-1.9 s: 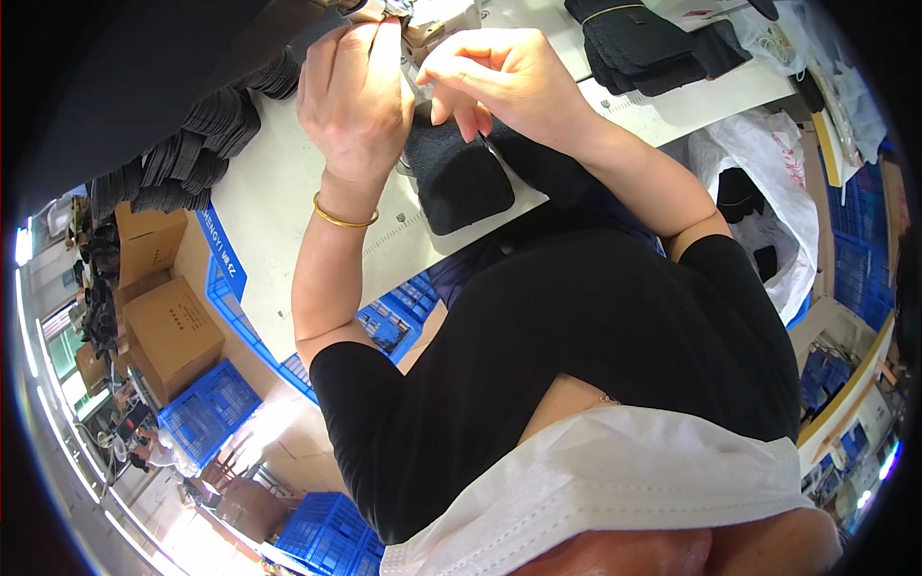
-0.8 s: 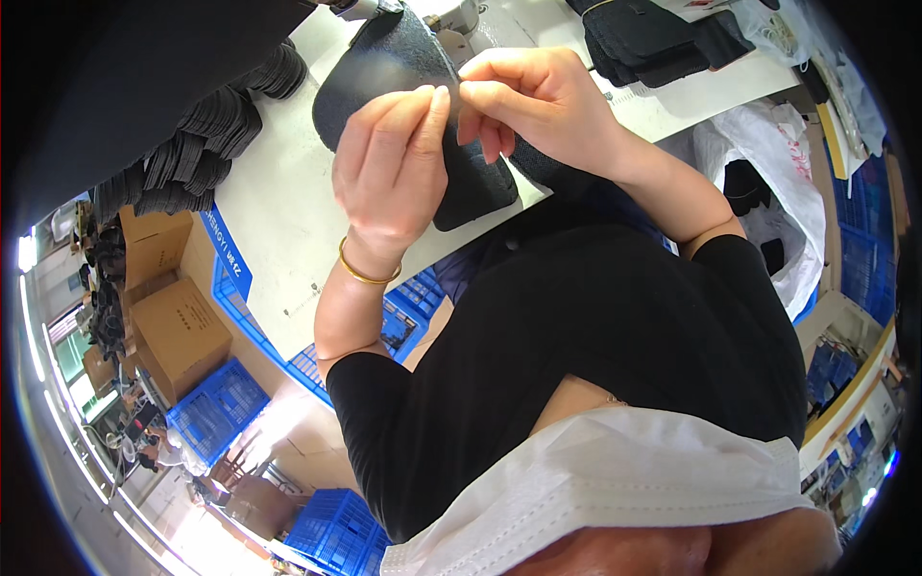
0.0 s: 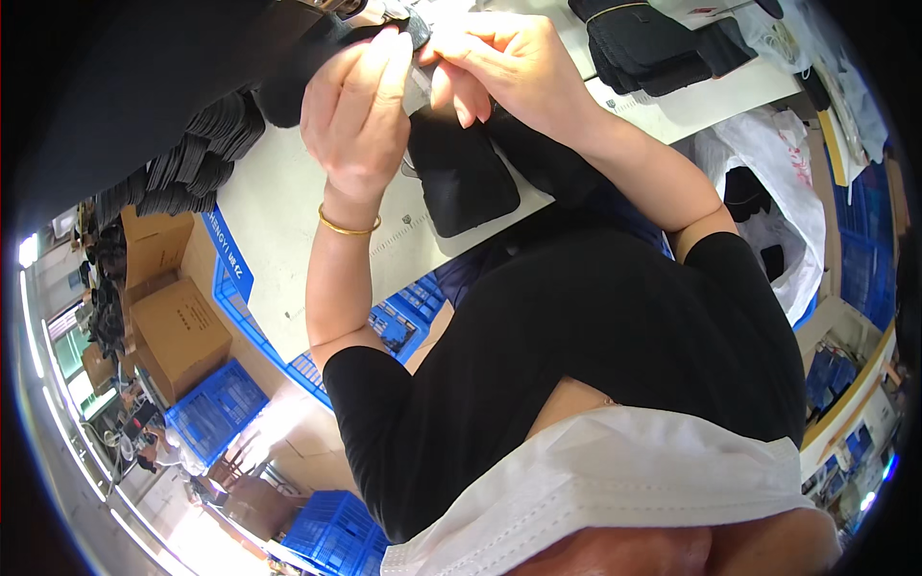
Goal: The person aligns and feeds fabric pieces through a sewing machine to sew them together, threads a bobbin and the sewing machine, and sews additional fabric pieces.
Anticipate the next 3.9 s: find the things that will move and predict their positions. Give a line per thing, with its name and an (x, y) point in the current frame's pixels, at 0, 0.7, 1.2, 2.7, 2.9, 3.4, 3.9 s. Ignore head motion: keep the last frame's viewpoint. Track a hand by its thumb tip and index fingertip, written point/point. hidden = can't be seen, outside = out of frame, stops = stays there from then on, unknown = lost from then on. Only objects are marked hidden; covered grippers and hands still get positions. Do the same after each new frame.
black layered fabric piece: (310, 72) (333, 29) (364, 61) (380, 69) (323, 26) hidden hidden
black rounded fabric panel: (462, 173) (462, 173) (462, 173) (462, 173) (462, 173) (464, 159) (435, 174)
black fabric panel with loop: hidden hidden hidden (525, 129) (525, 129) (522, 116) (567, 76)
left hand: (386, 67)/(404, 46) (376, 59)/(397, 27) (325, 97)/(349, 57) (305, 56)/(316, 40) (331, 46)/(335, 29) (477, 165)/(404, 122) (445, 145)/(380, 111)
right hand: (442, 44)/(430, 72) (451, 62)/(437, 83) (441, 85)/(425, 98) (518, 101)/(515, 61) (529, 136)/(540, 73) (526, 118)/(533, 75) (577, 58)/(589, 33)

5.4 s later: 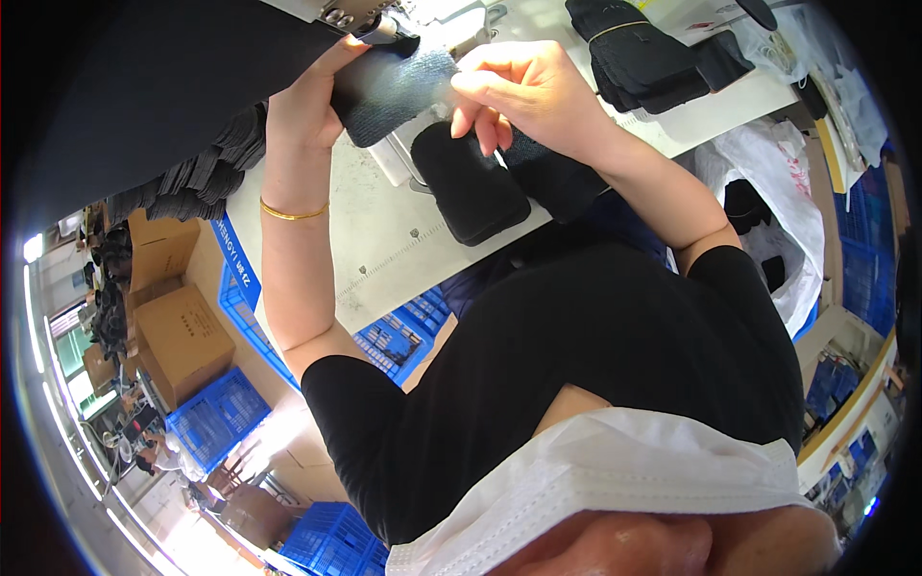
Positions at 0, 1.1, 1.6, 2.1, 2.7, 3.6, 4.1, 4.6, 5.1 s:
black rounded fabric panel: (392, 86) (351, 55) (357, 48) (379, 57) (416, 94) (361, 83) (329, 79) (360, 45) (391, 57)
left hand: (355, 40)/(361, 26) (396, 80)/(413, 57) (403, 79)/(410, 45) (403, 66)/(393, 44) (431, 106)/(439, 87) (421, 95)/(431, 77) (392, 73)/(412, 44) (397, 65)/(408, 40) (367, 78)/(378, 41)
right hand: (460, 83)/(464, 111) (450, 71)/(443, 98) (450, 85)/(438, 104) (460, 86)/(449, 106) (470, 115)/(470, 132) (457, 79)/(454, 102) (461, 74)/(459, 98) (460, 85)/(448, 102) (465, 112)/(457, 128)

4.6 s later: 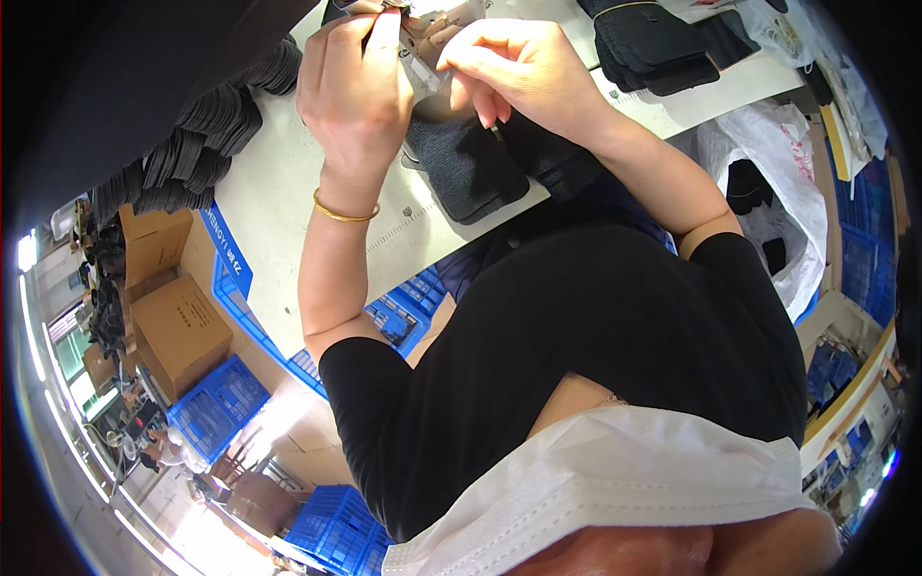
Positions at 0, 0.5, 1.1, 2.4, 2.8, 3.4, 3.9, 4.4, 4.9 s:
black rounded fabric panel: (343, 14) (378, 27) (384, 57) (363, 48) hidden hidden hidden hidden hidden
black rounded fabric panel: (468, 161) (468, 161) (468, 161) (468, 161) (467, 157) (426, 157) (435, 146) (415, 136) (379, 73)
black fabric panel with loop: (550, 156) (550, 156) (550, 156) (550, 156) (550, 156) (526, 116) (506, 126) (415, 74) hidden
left hand: (385, 36)/(395, 9) (354, 52)/(364, 13) (425, 100)/(436, 64) (316, 10)/(321, 1) (453, 131)/(400, 100) (408, 126)/(390, 106) (417, 112)/(391, 84) (377, 111)/(344, 90) (353, 33)/(337, 16)
right hand: (453, 55)/(440, 73) (458, 83)/(450, 100) (443, 90)/(448, 112) (530, 103)/(539, 53) (532, 111)/(540, 61) (539, 82)/(539, 61) (496, 103)/(488, 83) (505, 122)/(495, 116) (465, 68)/(451, 83)

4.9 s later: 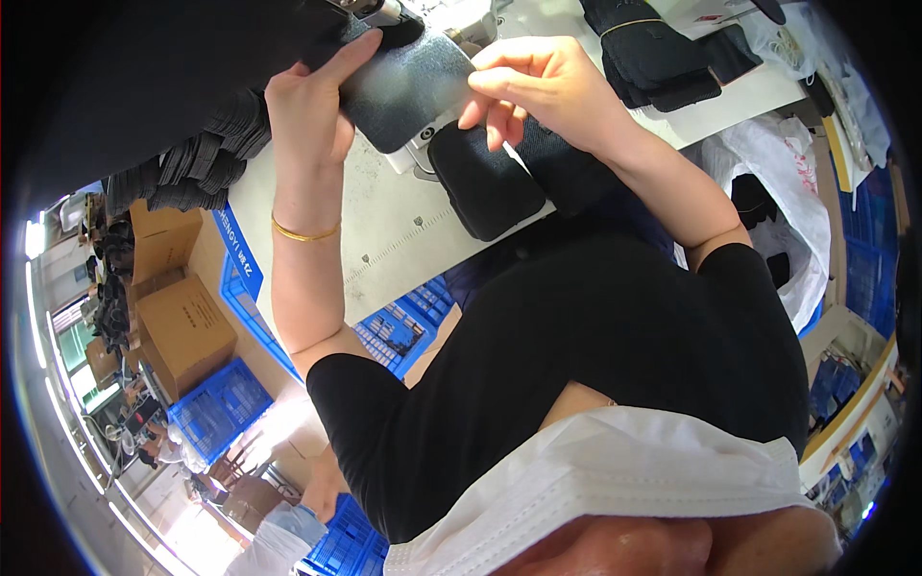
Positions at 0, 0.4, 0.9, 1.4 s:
black rounded fabric panel: (401, 84) (401, 64) (390, 39) (368, 30)
left hand: (370, 45)/(355, 27) (334, 32)/(331, 23) (410, 89)/(429, 61) (402, 72)/(419, 48)
right hand: (476, 81)/(462, 95) (464, 64)/(459, 84) (455, 78)/(445, 92) (444, 57)/(444, 85)

